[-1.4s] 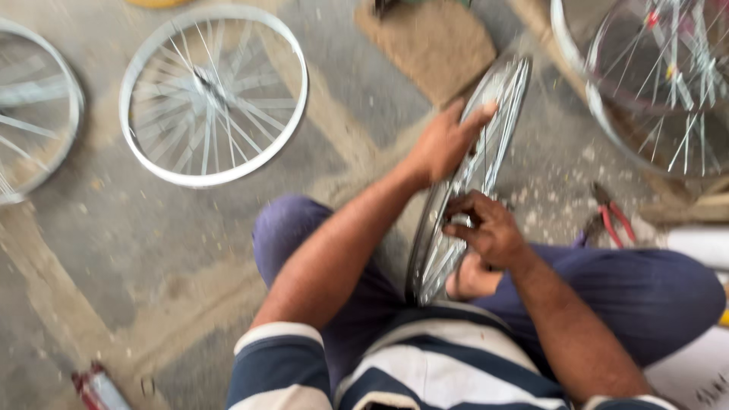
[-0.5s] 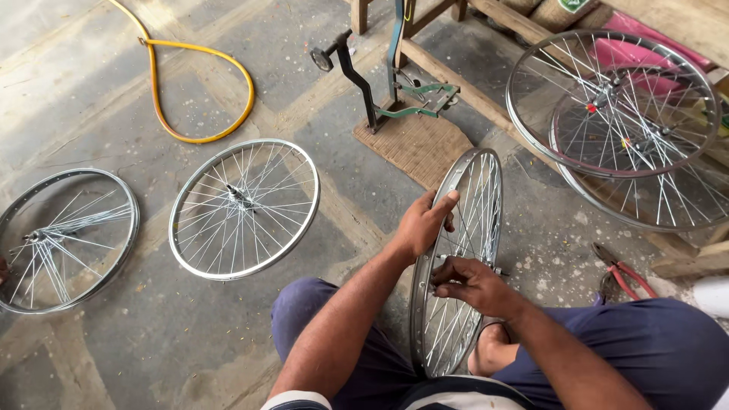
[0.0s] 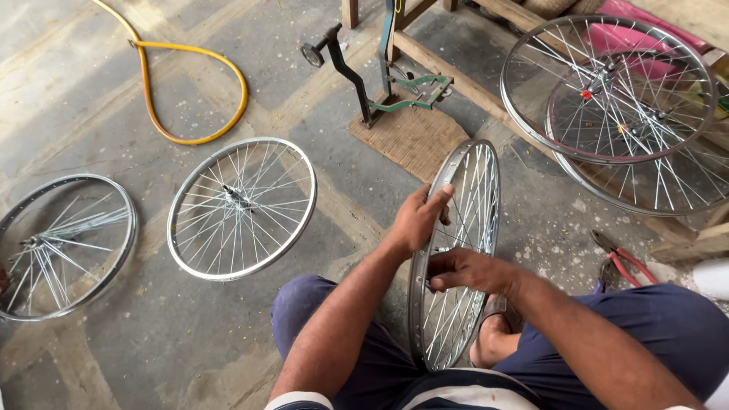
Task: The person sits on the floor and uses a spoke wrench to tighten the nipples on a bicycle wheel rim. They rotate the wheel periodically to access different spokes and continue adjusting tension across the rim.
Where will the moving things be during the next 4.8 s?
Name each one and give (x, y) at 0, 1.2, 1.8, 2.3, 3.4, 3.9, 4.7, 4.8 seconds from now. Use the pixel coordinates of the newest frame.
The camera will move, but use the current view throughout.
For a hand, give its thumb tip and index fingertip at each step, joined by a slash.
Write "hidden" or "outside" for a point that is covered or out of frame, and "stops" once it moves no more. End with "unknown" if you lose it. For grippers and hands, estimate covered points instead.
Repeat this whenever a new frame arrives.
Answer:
silver spoked bicycle wheel: (458, 245) (448, 248) (446, 250) (452, 249) (452, 238) (445, 245) (444, 239) (443, 240)
left hand: (449, 188)/(448, 202) (459, 185)/(460, 196) (465, 186)/(465, 192) (457, 183)/(463, 181) (451, 191)/(440, 167) (455, 189)/(442, 168) (442, 191)/(443, 180) (445, 187)/(447, 181)
right hand: (435, 288)/(428, 282) (416, 279)/(417, 267) (412, 275)/(429, 274) (432, 298)/(433, 285) (422, 281)/(428, 261) (428, 271)/(430, 255) (423, 287)/(411, 272) (417, 286)/(414, 260)

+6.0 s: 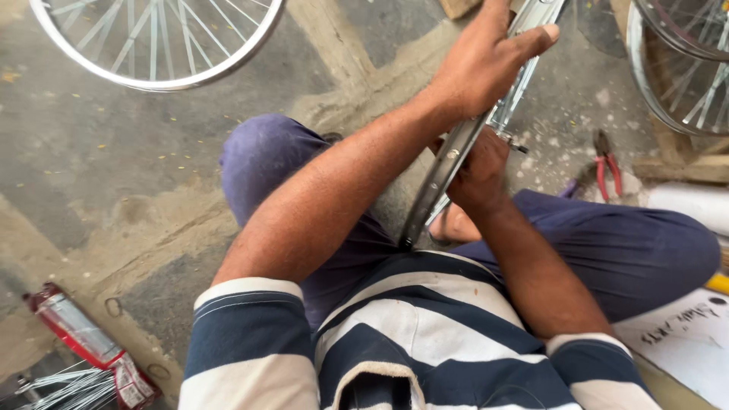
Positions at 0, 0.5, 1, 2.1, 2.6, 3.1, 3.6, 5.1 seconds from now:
silver spoked bicycle wheel: (484, 120) (484, 118) (477, 116) (506, 109) (515, 105) (483, 114) (485, 120) (479, 114)
small metal spoke wrench: hidden (466, 167) (447, 171) (460, 145) (462, 148) (462, 151) (458, 162) (471, 156)
left hand: (549, 34)/(526, 2) (549, 38)/outside (535, 7)/outside (536, 16)/outside (544, 18)/outside (539, 24)/(536, 8) (531, 25)/outside (545, 20)/outside
right hand: (431, 139)/(446, 134) (441, 140)/(459, 152) (439, 184)/(446, 166) (470, 146)/(457, 129) (480, 135)/(466, 137) (435, 147)/(424, 132) (449, 171)/(466, 155) (477, 164)/(466, 133)

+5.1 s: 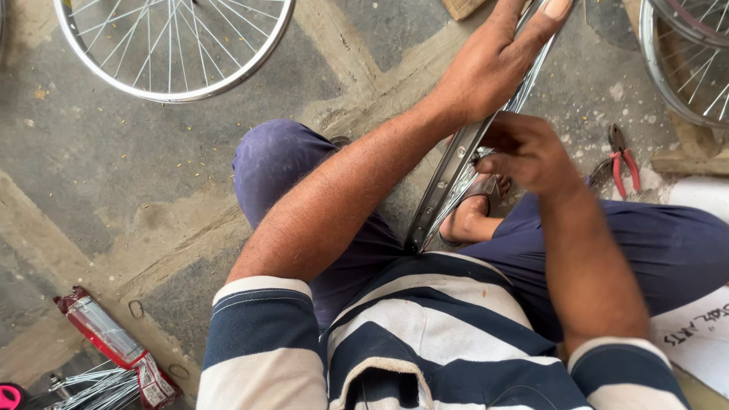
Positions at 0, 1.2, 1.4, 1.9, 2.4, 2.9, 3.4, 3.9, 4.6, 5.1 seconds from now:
silver spoked bicycle wheel: (487, 116) (495, 115) (499, 117) (520, 114) (523, 117) (520, 119) (516, 117) (519, 120) (509, 110) (494, 120)
small metal spoke wrench: (481, 157) (459, 158) (462, 157) (470, 154) (456, 151) (466, 148) (459, 151) (467, 153) (480, 156) (485, 161)
left hand: (551, 21)/outside (535, 9)/outside (541, 33)/outside (557, 14)/(540, 32) (565, 7)/(546, 24) (570, 13)/(550, 31) outside/(547, 18) outside/(548, 22) (569, 7)/(544, 14) (572, 16)/(554, 21)
right hand: (486, 165)/(476, 135) (454, 175)/(448, 150) (453, 153)/(441, 155) (471, 162)/(482, 145) (450, 155)/(464, 141) (460, 167)/(455, 141) (444, 142)/(445, 132) (454, 150)/(469, 144) (463, 168)/(477, 144) (446, 151)/(455, 141)

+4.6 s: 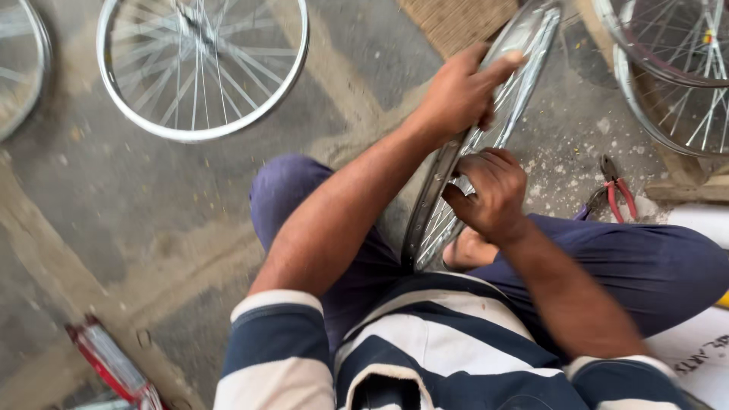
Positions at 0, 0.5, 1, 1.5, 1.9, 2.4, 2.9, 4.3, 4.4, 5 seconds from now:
silver spoked bicycle wheel: (481, 139) (469, 149) (471, 148) (471, 149) (476, 148) (474, 148) (477, 148) (484, 144) (485, 145) (481, 152)
small metal spoke wrench: (458, 180) (462, 184) (466, 187) (467, 182) (465, 192) (467, 184) (478, 188) (482, 164) (485, 171) (475, 192)
left hand: (520, 55)/(503, 62) (524, 62)/(512, 68) (532, 62)/(520, 60) (531, 60)/(521, 60) (539, 60)/(526, 67) (538, 59)/(525, 66) (541, 62)/(528, 64) (541, 52)/(550, 47) (546, 54)/(553, 51) (543, 65)/(542, 71)
right hand: (444, 191)/(454, 169) (428, 176)/(435, 168) (433, 177)/(459, 176) (463, 184)/(453, 170) (445, 169)/(466, 172) (459, 185)/(453, 167) (453, 176)/(465, 168) (483, 183)/(492, 170) (482, 176)/(491, 162) (449, 174)/(469, 174)

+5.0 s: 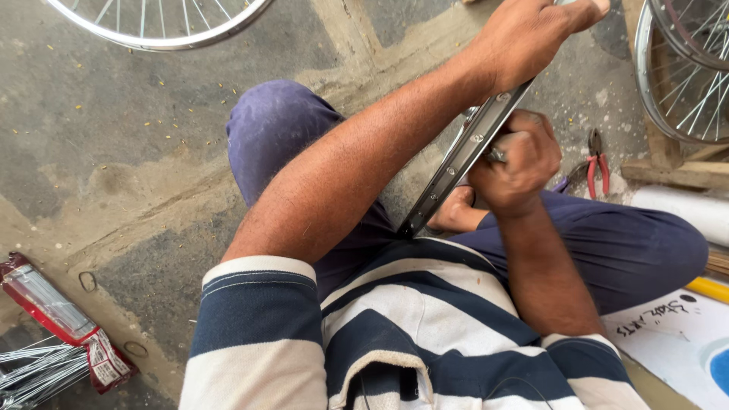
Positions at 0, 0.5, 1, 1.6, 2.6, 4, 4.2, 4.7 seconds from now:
silver spoked bicycle wheel: (497, 108) (507, 109) (507, 100) (497, 110) (499, 104) (496, 88) (503, 89) (499, 99)
small metal spoke wrench: (496, 155) (497, 153) (498, 151) hidden (500, 147) hidden hidden (478, 184)
left hand: (598, 11)/(587, 19) (614, 3)/(583, 31) (606, 5)/(579, 21) (597, 11)/(574, 22) (593, 9)/outside outside outside outside
right hand: (467, 131)/(493, 134) (463, 116)/(477, 94) (476, 147)/(493, 132) (492, 162)/(474, 134) (474, 143)/(496, 120) (461, 139)/(445, 126) (455, 169)/(457, 137) (451, 183)/(459, 162)

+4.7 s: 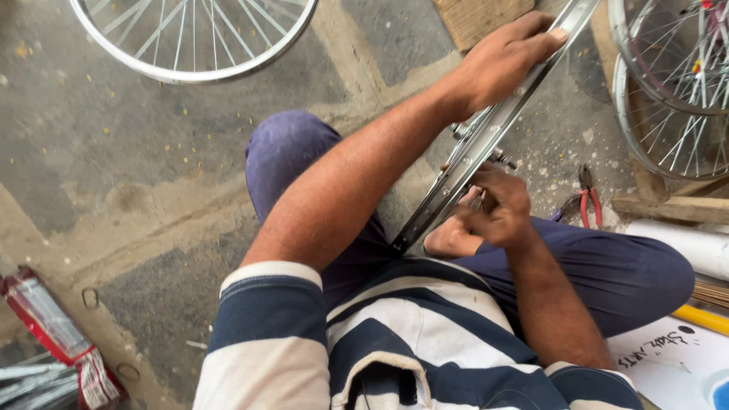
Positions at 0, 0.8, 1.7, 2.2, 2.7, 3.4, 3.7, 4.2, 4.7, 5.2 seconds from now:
silver spoked bicycle wheel: (496, 123) (498, 125) (494, 125) (501, 122) (496, 125) (505, 113) (506, 135) (505, 156) (523, 124) (504, 128)
small metal spoke wrench: (478, 199) hidden (491, 160) (496, 160) (493, 161) hidden hidden hidden (438, 191) (450, 187)
left hand: (560, 32)/(557, 13) (558, 44)/(537, 63) (553, 42)/(533, 65) (554, 45)/(531, 70) (550, 42)/(530, 63) (550, 32)/(524, 50) (538, 50)/(514, 61) (563, 65)/(568, 22) (557, 48)/(537, 79) (546, 44)/(534, 55)
right hand: (454, 199)/(460, 179) (491, 147)/(480, 137) (484, 172)/(477, 140) (467, 156)/(481, 136) (486, 173)/(485, 152) (453, 151)/(457, 134) (465, 179)/(446, 151) (464, 156)/(450, 167) (433, 200)/(431, 194) (454, 205)/(458, 186)

